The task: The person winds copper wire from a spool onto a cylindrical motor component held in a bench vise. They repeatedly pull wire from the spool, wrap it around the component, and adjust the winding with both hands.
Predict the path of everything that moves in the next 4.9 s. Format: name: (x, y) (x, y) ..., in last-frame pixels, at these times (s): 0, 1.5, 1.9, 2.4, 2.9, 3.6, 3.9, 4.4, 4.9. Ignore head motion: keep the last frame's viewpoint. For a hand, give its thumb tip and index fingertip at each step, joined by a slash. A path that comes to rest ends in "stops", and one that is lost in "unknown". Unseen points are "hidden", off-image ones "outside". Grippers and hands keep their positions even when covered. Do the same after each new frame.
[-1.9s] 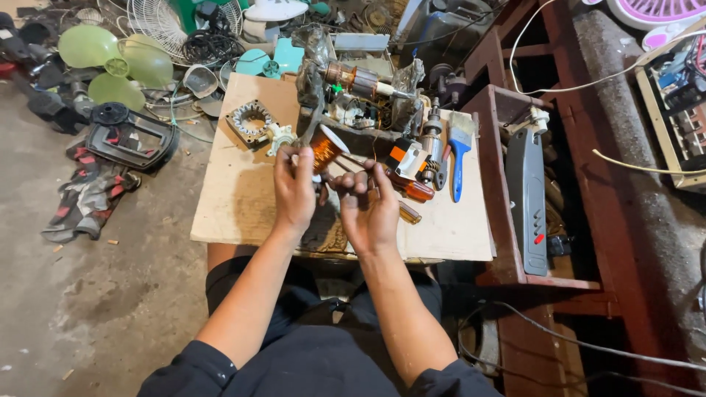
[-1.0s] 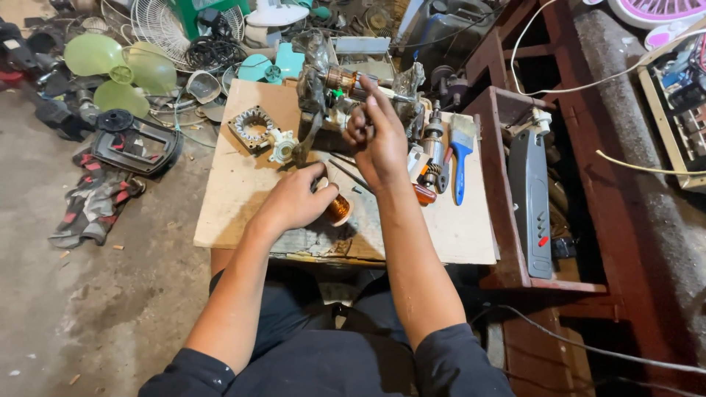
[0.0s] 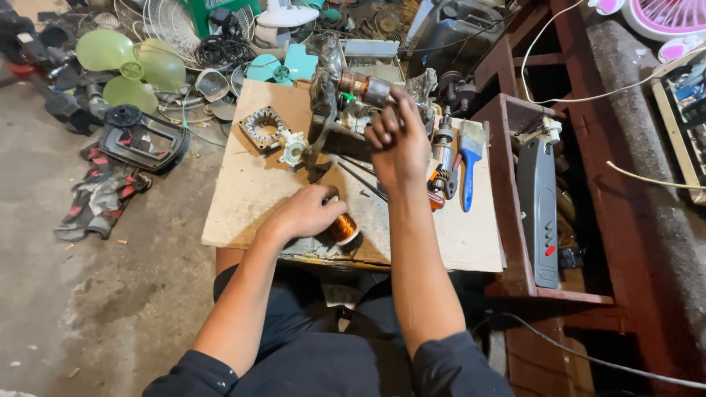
white spool of copper wire: (341, 225) (346, 176) (349, 211) (332, 160) (329, 154) (333, 175) (332, 175) (365, 214) (361, 212)
left hand: (351, 204)/(343, 203) (332, 166)/(336, 174) (348, 193)/(357, 199) (339, 161)/(321, 157) (314, 151)/(323, 152) (337, 172)/(328, 161) (336, 171)/(328, 164) (373, 228)/(367, 204) (375, 221)/(362, 199)
right hand: (406, 99)/(395, 88) (399, 193)/(381, 188) (388, 179)/(378, 174) (358, 162)/(353, 154) (361, 161)/(350, 159) (352, 116)/(339, 112) (364, 100)/(351, 98) (394, 120)/(381, 112) (359, 131)/(346, 124)

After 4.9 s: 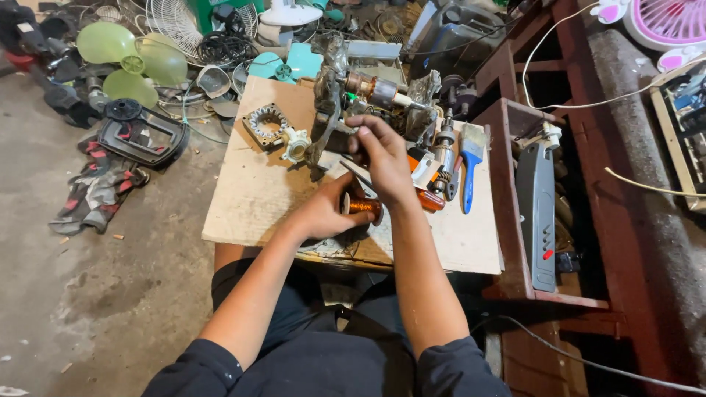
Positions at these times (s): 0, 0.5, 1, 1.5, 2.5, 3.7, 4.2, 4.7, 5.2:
white spool of copper wire: (363, 208) (365, 219) (362, 213) (338, 165) (345, 192) (354, 207) (336, 167) (359, 238) (352, 175)
left hand: (377, 218)/(365, 196) (383, 231)/(364, 209) (380, 224)/(362, 194) (335, 157)/(333, 147) (352, 174)/(360, 175) (361, 211)/(359, 199) (335, 157)/(334, 161) (367, 231)/(364, 225) (337, 167)/(333, 166)
right hand: (364, 129)/(351, 121) (384, 117)/(376, 101) (410, 115)/(406, 95) (393, 163)/(384, 155) (387, 150)/(381, 141) (373, 116)/(364, 112) (379, 203)/(364, 211) (400, 163)/(392, 165) (378, 207)/(360, 210)

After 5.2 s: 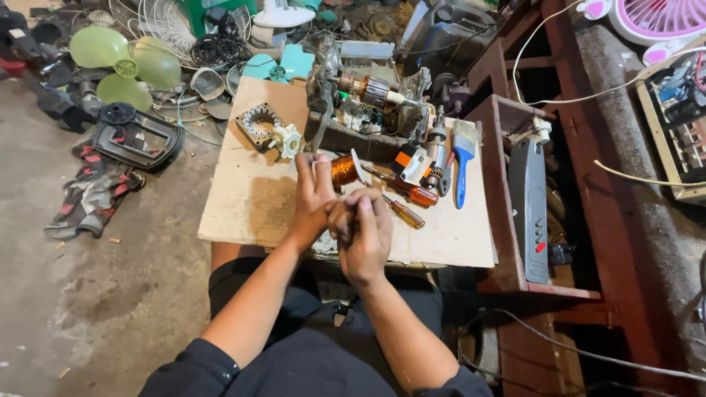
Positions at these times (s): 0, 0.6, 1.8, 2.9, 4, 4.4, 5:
white spool of copper wire: (343, 169) (356, 220) (329, 163) (323, 170) (320, 141) (323, 151) (319, 163)
left hand: (328, 161)/(324, 161) (354, 216)/(346, 208) (319, 160)/(318, 156) (315, 150)/(338, 169) (336, 145)/(324, 138) (344, 156)/(329, 147) (334, 164)/(325, 159)
right hand: (369, 198)/(351, 202) (398, 154)/(388, 154) (349, 175)/(333, 181) (382, 179)/(372, 176) (371, 120)/(368, 77) (370, 106)/(369, 67) (372, 143)/(384, 121)

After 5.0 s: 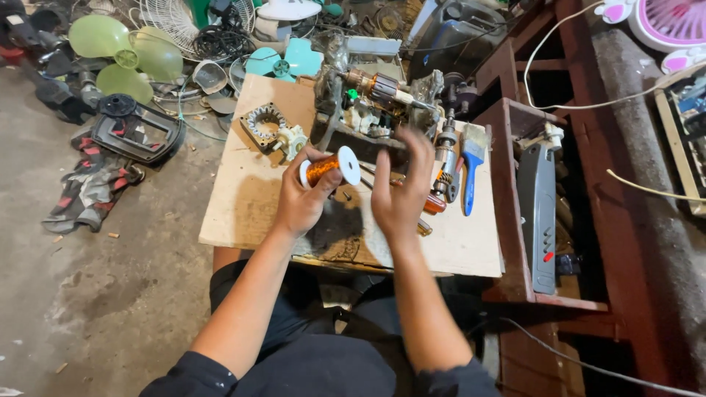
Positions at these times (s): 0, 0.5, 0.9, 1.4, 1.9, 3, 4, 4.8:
white spool of copper wire: (328, 170) (348, 202) (356, 224) (341, 187) (363, 218) (324, 160) (327, 157) (335, 185)
left hand: (343, 172)/(333, 165) (360, 210)/(353, 196) (358, 205)/(349, 212) (322, 176)/(330, 180) (362, 216)/(359, 209) (307, 154)/(317, 158) (323, 155)/(315, 155) (337, 187)/(333, 171)
right hand: (383, 151)/(398, 130) (371, 225)/(368, 221) (392, 184)/(386, 177) (381, 197)/(373, 194) (393, 163)/(384, 157) (355, 160)/(350, 154) (372, 163)/(368, 158) (383, 122)/(374, 116)

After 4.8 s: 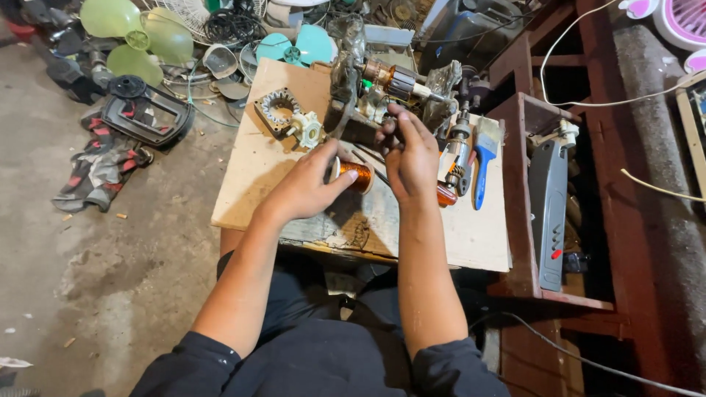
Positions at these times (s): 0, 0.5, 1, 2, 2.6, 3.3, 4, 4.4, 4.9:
white spool of copper wire: (352, 175) (382, 193) (379, 191) (374, 200) (380, 197) (378, 186) (363, 166) (364, 192) (357, 170)
left hand: (354, 177)/(350, 161) (383, 189)/(379, 180) (383, 188)/(377, 177) (374, 194)/(369, 189) (387, 191)/(387, 184) (386, 182)/(384, 176) (356, 152)/(360, 151) (363, 172)/(375, 182) (356, 155)/(349, 167)
right hand: (402, 114)/(393, 107) (422, 111)/(416, 101) (419, 92)/(413, 89) (413, 101)/(406, 99) (413, 108)/(409, 108) (413, 91)/(410, 88) (411, 181)/(402, 182) (408, 151)/(401, 150) (375, 124)/(362, 118)

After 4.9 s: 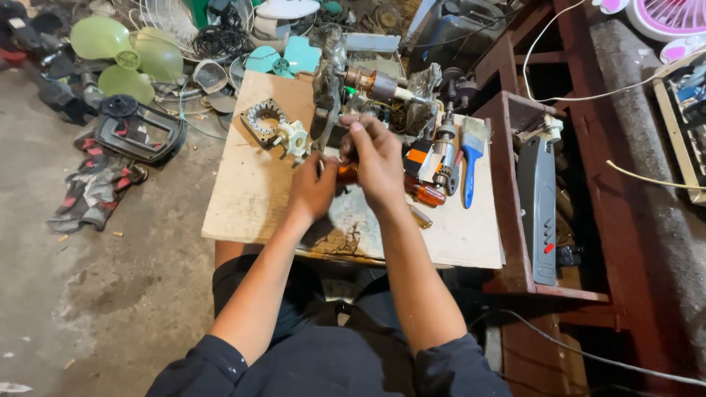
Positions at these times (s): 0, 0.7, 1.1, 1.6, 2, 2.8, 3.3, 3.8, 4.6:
white spool of copper wire: (343, 173) (353, 209) (362, 203) (350, 156) (352, 198) (362, 198) (344, 144) (349, 147) (338, 147)
left hand: (341, 158)/(335, 170) (356, 193)/(356, 199) (363, 197)/(357, 196) (329, 148)/(350, 156) (354, 184)/(346, 188) (362, 192)/(354, 189) (348, 138)/(336, 140) (350, 144)/(341, 133) (364, 149)/(340, 130)
right hand: (356, 126)/(343, 121) (402, 152)/(391, 148) (385, 126)/(373, 112) (400, 158)/(392, 152) (389, 120)/(380, 109) (395, 148)/(385, 143) (378, 151)/(368, 144) (374, 146)/(368, 147) (375, 104)/(382, 77)

